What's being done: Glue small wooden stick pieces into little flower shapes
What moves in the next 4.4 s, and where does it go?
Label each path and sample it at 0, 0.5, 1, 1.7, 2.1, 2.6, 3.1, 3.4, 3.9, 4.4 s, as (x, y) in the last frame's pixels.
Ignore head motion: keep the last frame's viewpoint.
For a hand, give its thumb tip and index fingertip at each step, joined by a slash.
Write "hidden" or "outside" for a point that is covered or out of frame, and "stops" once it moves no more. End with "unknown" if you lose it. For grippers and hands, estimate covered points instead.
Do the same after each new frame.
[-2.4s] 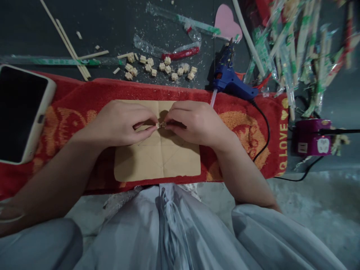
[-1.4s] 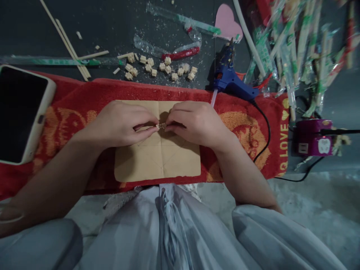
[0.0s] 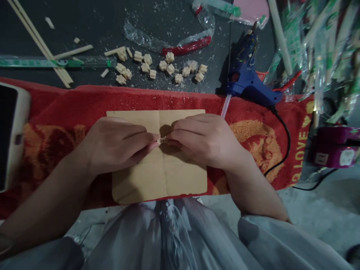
left hand: (156, 142)/(152, 142) (157, 141)/(153, 140) (157, 140)/(155, 139) (157, 140)/(154, 139) (158, 140)/(153, 139) (156, 140)/(153, 140) (157, 141)/(153, 139) (156, 141)/(154, 139) (156, 140)/(155, 138) (157, 143)/(157, 135)

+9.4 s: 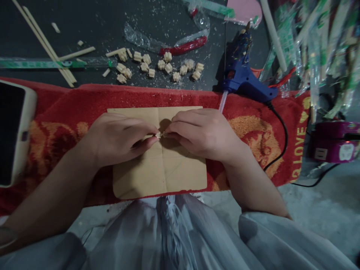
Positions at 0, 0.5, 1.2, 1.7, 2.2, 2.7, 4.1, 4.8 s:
left hand: (160, 136)/(153, 132) (161, 138)/(152, 133) (161, 140)/(153, 132) (160, 139)/(154, 133) (156, 136)/(152, 138) (154, 137)/(151, 139) (154, 138)/(152, 138) (151, 138)/(155, 136)

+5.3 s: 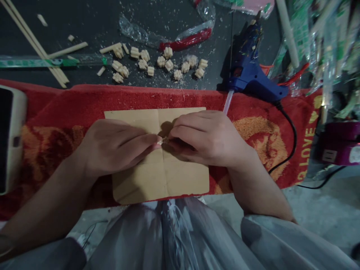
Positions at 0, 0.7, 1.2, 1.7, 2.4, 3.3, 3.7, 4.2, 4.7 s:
left hand: (156, 142)/(154, 140) (156, 140)/(155, 139) (155, 138)/(153, 138) (157, 139)/(154, 138) (157, 140)/(153, 139) (155, 141)/(152, 142) (151, 143)/(149, 149) (152, 143)/(151, 149) (153, 142)/(154, 143)

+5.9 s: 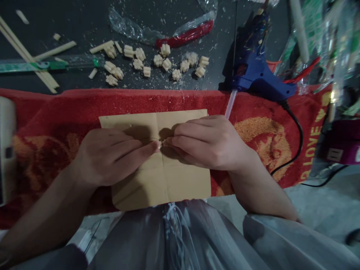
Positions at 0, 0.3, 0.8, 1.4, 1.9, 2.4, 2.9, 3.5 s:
left hand: (151, 148)/(154, 147) (150, 147)/(151, 147) (151, 147)/(153, 146) (152, 147)/(152, 149) (152, 145)/(151, 147) (154, 144)/(149, 147) (154, 144)/(154, 145) (155, 143)/(152, 139)
right hand: (174, 141)/(177, 145) (173, 142)/(175, 144) (174, 141)/(176, 144) (173, 143)/(176, 145) (170, 143)/(178, 147) (169, 144)/(175, 146) (168, 144)/(174, 143) (170, 141)/(167, 137)

